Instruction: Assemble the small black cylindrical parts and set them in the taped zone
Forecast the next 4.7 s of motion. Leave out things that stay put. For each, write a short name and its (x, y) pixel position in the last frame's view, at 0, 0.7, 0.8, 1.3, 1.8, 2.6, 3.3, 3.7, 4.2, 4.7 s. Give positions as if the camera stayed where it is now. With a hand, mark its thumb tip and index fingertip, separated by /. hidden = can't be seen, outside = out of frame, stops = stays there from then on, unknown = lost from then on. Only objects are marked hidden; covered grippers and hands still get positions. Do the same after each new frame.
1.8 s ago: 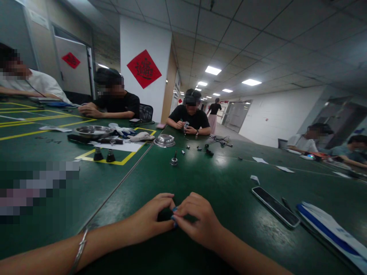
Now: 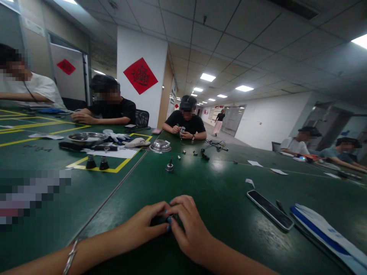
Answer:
black cylindrical part with metal tip: (169, 218) (169, 218) (168, 216) (167, 219) (168, 219) (139, 186) (122, 165) stops
left hand: (170, 227)/(174, 217) (168, 228)/(171, 226) (169, 227)/(169, 227) (170, 227)/(172, 227) (169, 229)/(175, 225) unknown
right hand: (174, 221)/(167, 216) (172, 220)/(174, 217) (170, 221)/(173, 217) (166, 221)/(166, 214) (166, 224)/(164, 210) (173, 223)/(165, 205) (172, 231)/(161, 213) (171, 234)/(159, 218) (170, 238)/(157, 222) (169, 238)/(157, 223)

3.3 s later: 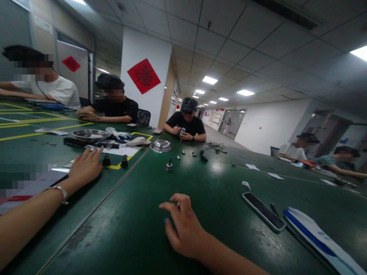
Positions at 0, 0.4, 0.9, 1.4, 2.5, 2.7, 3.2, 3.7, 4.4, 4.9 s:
black cylindrical part with metal tip: (98, 159) (99, 160) (98, 159) hidden (161, 213) (162, 214) (163, 216) (162, 210) stops
left hand: (100, 160)/(100, 148) (98, 158)/(97, 146) (99, 156)/(89, 154) unknown
right hand: (169, 224)/(160, 207) (168, 227)/(158, 211) (167, 230)/(156, 215) (166, 230)/(156, 216) (168, 221)/(163, 206) (166, 222)/(163, 210) (173, 211)/(169, 203) (173, 213)/(164, 205) (171, 214)/(161, 210) (168, 215)/(165, 208)

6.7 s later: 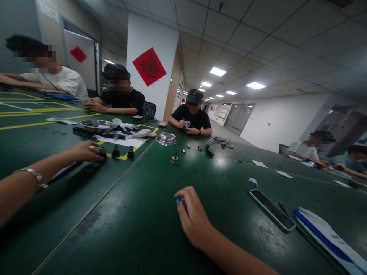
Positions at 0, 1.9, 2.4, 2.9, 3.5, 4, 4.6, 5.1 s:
black cylindrical part with metal tip: (116, 152) hidden hidden (125, 167) (138, 171) (143, 179) hidden hidden
right hand: (180, 204)/(175, 199) (177, 217)/(169, 211) (175, 221)/(167, 216) (174, 221)/(166, 218) (176, 220)/(165, 219) (174, 223)/(164, 221) (167, 233)/(161, 228) (166, 237)/(162, 230)

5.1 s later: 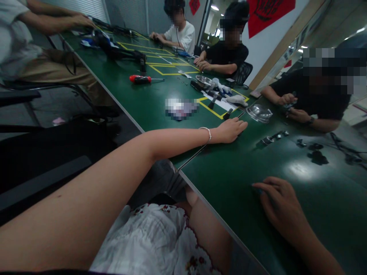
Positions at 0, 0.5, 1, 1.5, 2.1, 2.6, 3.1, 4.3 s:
black cylindrical part with metal tip: hidden hidden hidden hidden (240, 131) (271, 175) (274, 180) (282, 178)
left hand: (237, 133)/(243, 130) (233, 132)/(241, 130) (232, 131)/(243, 127) (232, 131)/(242, 127) (237, 139)/(243, 131) (264, 188)/(275, 175) (269, 190)/(285, 174) (271, 185)/(274, 181)
right hand: (262, 194)/(254, 186) (261, 194)/(254, 186) (259, 196)/(253, 187) (259, 196)/(253, 187) (263, 192)/(255, 183) (285, 187)/(281, 171) (277, 183)/(277, 180) (295, 184)/(295, 169)

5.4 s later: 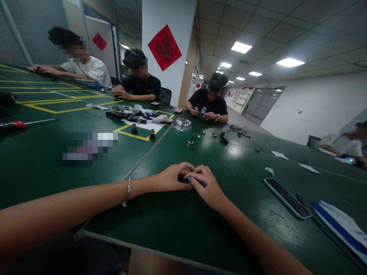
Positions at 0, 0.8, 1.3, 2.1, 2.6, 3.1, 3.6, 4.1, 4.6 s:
black cylindrical part with metal tip: (152, 135) (152, 135) (152, 135) (152, 135) (152, 135) (152, 134) (156, 137) (177, 159) (188, 179)
black cylindrical part with metal tip: (185, 177) (187, 176) (187, 178) (173, 178) (143, 135) (145, 134) stops
left hand: (191, 188)/(196, 172) (192, 187)/(193, 173) (191, 187)/(196, 172) (167, 189)/(179, 181) (143, 138)/(138, 128) (154, 138)/(152, 128) (159, 140)/(159, 142) (182, 162)/(181, 162) (187, 184)/(193, 178)
right hand: (191, 180)/(185, 178) (190, 179)/(184, 179) (189, 178)/(187, 183) (192, 178)/(190, 167) (189, 183)/(185, 171) (187, 185)/(181, 175) (187, 191)/(180, 184) (189, 186)/(183, 172) (189, 181)/(186, 178)

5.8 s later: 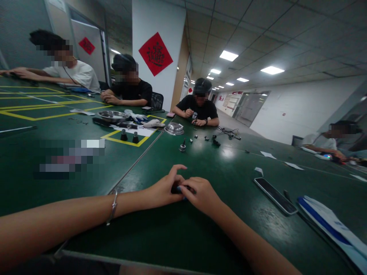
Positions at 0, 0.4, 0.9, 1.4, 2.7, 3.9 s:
black cylindrical part with metal tip: (177, 188) (178, 188) (179, 187) (180, 190) (114, 133) (117, 134)
left hand: (183, 196)/(188, 171) (183, 197)/(188, 177) (183, 197)/(189, 179) (181, 200)/(189, 174) (119, 135)/(110, 121) unknown
right hand: (182, 189)/(181, 192) (183, 189)/(182, 192) (183, 193)/(177, 188) (181, 196)/(177, 179) (182, 196)/(173, 184) (181, 203)/(171, 199)

